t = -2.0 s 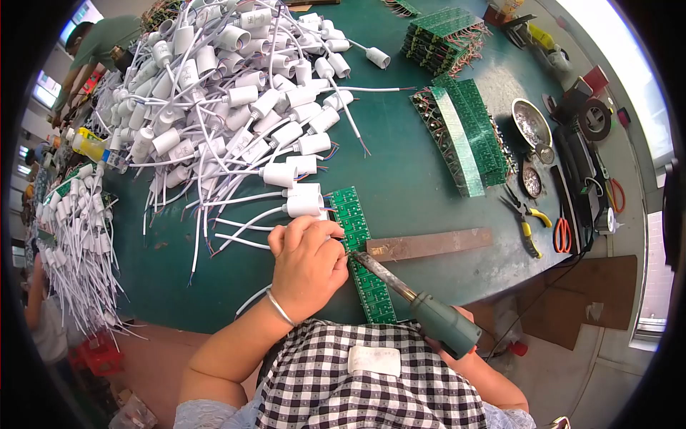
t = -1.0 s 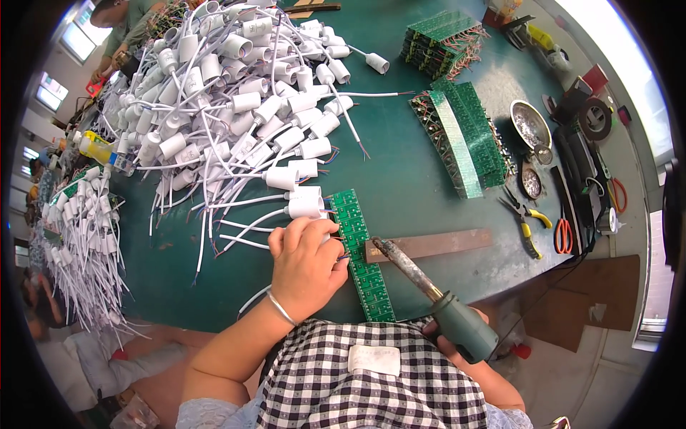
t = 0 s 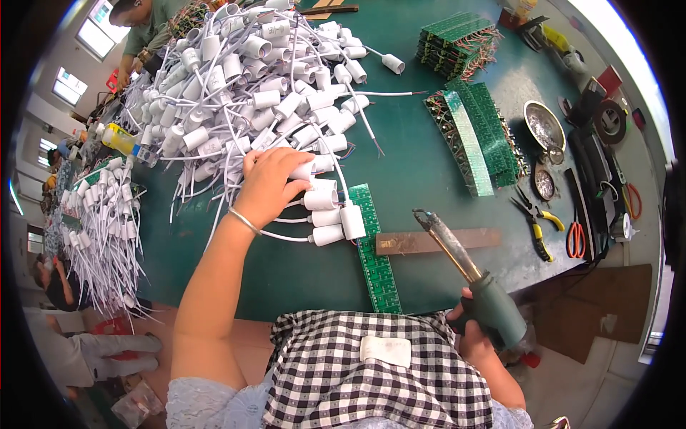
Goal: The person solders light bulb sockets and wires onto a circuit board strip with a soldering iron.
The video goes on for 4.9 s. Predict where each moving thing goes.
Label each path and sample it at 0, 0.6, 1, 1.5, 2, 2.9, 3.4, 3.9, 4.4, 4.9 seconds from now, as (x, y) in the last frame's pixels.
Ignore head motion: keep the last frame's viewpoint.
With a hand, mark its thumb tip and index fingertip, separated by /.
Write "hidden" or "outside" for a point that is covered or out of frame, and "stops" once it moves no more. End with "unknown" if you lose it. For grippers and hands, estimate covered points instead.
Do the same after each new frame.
green soldering gun: (488, 295) (458, 317) (454, 319) (445, 318) (439, 318) (446, 320) (441, 319) (477, 306) hidden hidden
white bulb socket with cord: (301, 169) (342, 274) (347, 269) hidden hidden hidden hidden hidden (358, 270) (343, 255)
left hand: (304, 185)/(306, 156) (351, 273)/(349, 262) (353, 265)/(350, 259) (354, 267)/(354, 261) (352, 265)/(354, 261) (354, 267)/(355, 264) (354, 268)/(356, 266) (356, 265)/(356, 264) (361, 272)/(355, 261) (334, 148)/(329, 133)
right hand: (464, 318)/(462, 296) (443, 339)/(440, 322) (439, 340)/(438, 326) (433, 340)/(435, 321) (430, 339)/(433, 321) (433, 341)/(433, 325) (433, 342)/(435, 322) (457, 334)/(452, 312) unknown

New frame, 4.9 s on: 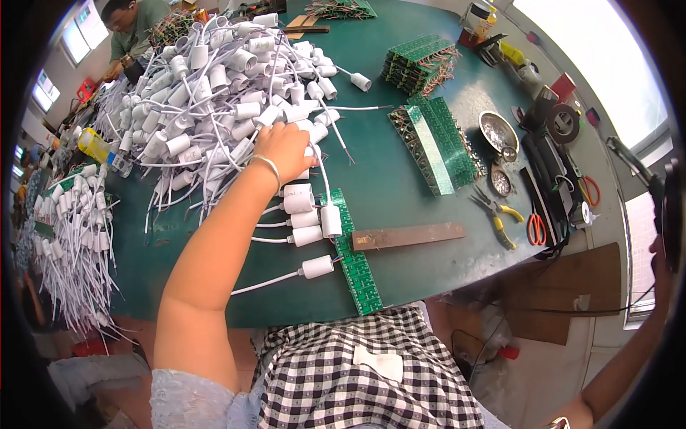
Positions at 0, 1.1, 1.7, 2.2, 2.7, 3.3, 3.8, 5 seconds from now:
green soldering gun: (665, 204) (455, 298) (436, 312) (423, 316) (441, 310) (428, 315) (439, 311) (431, 319)
white bulb socket with cord: (307, 153) (319, 284) hidden hidden hidden hidden hidden hidden
left hand: (309, 159)/(303, 145) (333, 295)/(333, 290) (334, 277)/(336, 275) stops
right hand: (657, 236)/(663, 212) (455, 325)/(460, 292) (427, 334)/(424, 320) (421, 334)/(417, 320) (430, 329)/(426, 319) (422, 331)/(419, 316) (429, 330)/(424, 315) (422, 340)/(421, 322)

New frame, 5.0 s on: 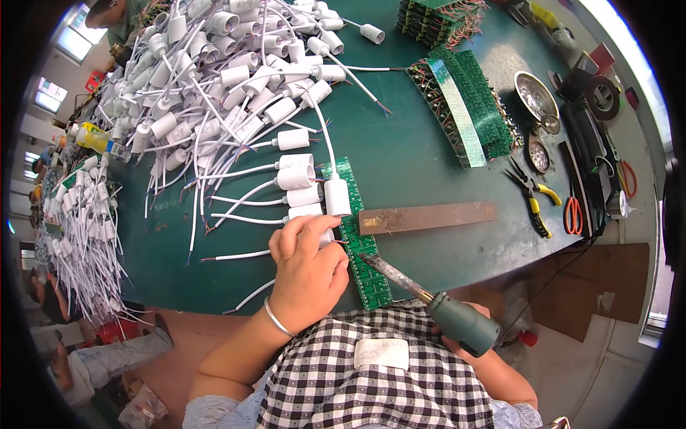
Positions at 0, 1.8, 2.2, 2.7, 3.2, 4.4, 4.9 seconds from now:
green soldering gun: (448, 312) (486, 293) (500, 289) (496, 283) (496, 287) (472, 310) (464, 320)
white bulb socket with cord: (331, 73) (329, 71) (317, 47) (175, 152) (226, 174) (324, 267) (331, 272)
left hand: (338, 265)/(336, 264) (324, 81)/(337, 58) (304, 41)/(321, 35) (176, 185)/(182, 180) (236, 185)/(233, 161) (337, 273)/(340, 267) (341, 274)/(341, 271)
right hand: (436, 335)/(437, 314) (466, 316)/(462, 292) (477, 318)/(473, 286) (476, 313)/(467, 280) (476, 321)/(466, 286) (456, 334)/(452, 318) (450, 342)/(446, 329)

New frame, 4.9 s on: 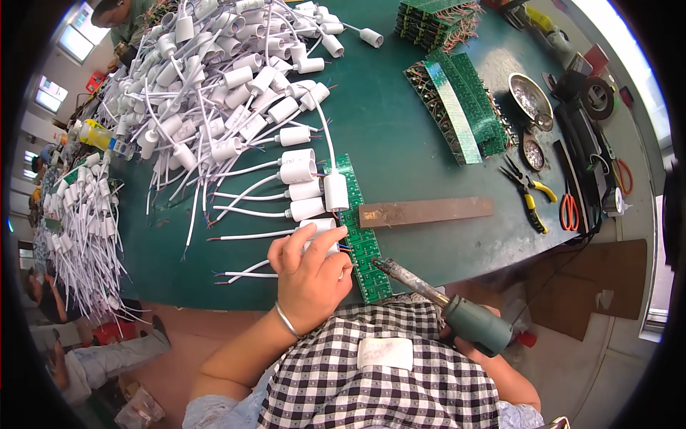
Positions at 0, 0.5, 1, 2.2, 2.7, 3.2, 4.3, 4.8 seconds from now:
green soldering gun: (463, 315) (449, 315) (443, 313) (454, 317) (446, 316) (472, 306) stops
white bulb socket with cord: (224, 149) (224, 149) (224, 149) (224, 149) (224, 149) (224, 149) (236, 165) (287, 236)
left hand: (341, 269)/(341, 266) (342, 270)/(341, 267) (342, 270)/(340, 266) (340, 270)/(340, 268) (343, 270)/(343, 267) (343, 271)/(345, 265) (250, 186)/(240, 152) (333, 292)/(333, 285)
right hand: (449, 338)/(445, 324) (438, 336)/(439, 324) (438, 335)/(439, 323) (443, 338)/(439, 324) (440, 338)/(438, 322) (451, 331)/(448, 319) (461, 329)/(462, 298) (454, 329)/(450, 309)

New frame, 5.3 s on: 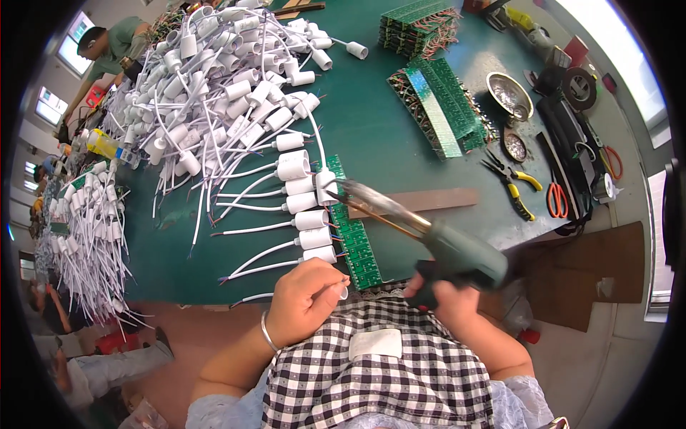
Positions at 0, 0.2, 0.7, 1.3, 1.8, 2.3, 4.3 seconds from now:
green soldering gun: (450, 245) (372, 237) (385, 241) (379, 232) (375, 225) (430, 216) (451, 313)
white bulb socket with cord: (339, 292) (338, 292) (337, 294) (335, 291) (332, 288) (306, 295) (331, 273)
left hand: (338, 287)/(343, 281) (351, 294)/(356, 285) (351, 293)/(351, 287) (352, 287)/(352, 282) (348, 286)/(346, 282) (315, 290)/(313, 288) (339, 272)/(335, 272)
right hand: (424, 289)/(413, 269) (363, 291)/(365, 270) (364, 285)/(365, 275) (363, 285)/(364, 269) (358, 286)/(362, 261) (388, 272)/(394, 252) (436, 333)/(435, 316)

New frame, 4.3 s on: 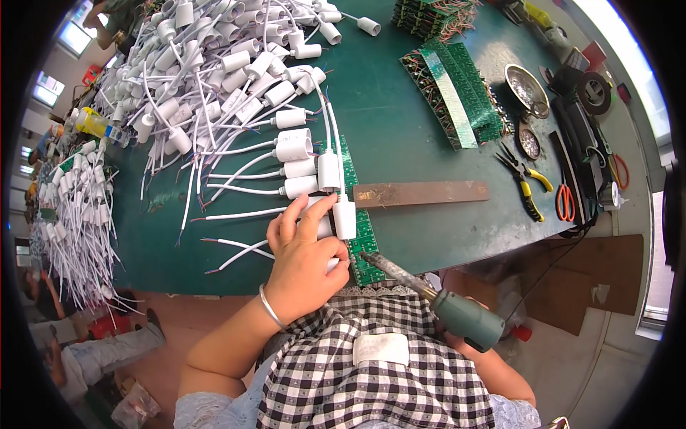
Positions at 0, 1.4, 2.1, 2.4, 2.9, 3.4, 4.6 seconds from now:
green soldering gun: (453, 311) (457, 305) (470, 291) (377, 232) (375, 219) (367, 223) (443, 315)
white bulb socket with cord: (331, 265) (316, 273) (323, 279) (321, 281) (319, 286) (320, 289) hidden
left hand: (339, 264)/(336, 264) (327, 271)/(325, 266) (337, 272)/(337, 268) (347, 276)/(351, 270) (342, 278)/(343, 274) (340, 286)/(336, 280) (334, 268)/(342, 262)
right hand: (437, 331)/(437, 314) (443, 330)/(441, 313) (439, 311)/(435, 294) (363, 288)/(372, 250) (357, 279)/(360, 262) (354, 286)/(355, 263) (432, 344)/(441, 308)

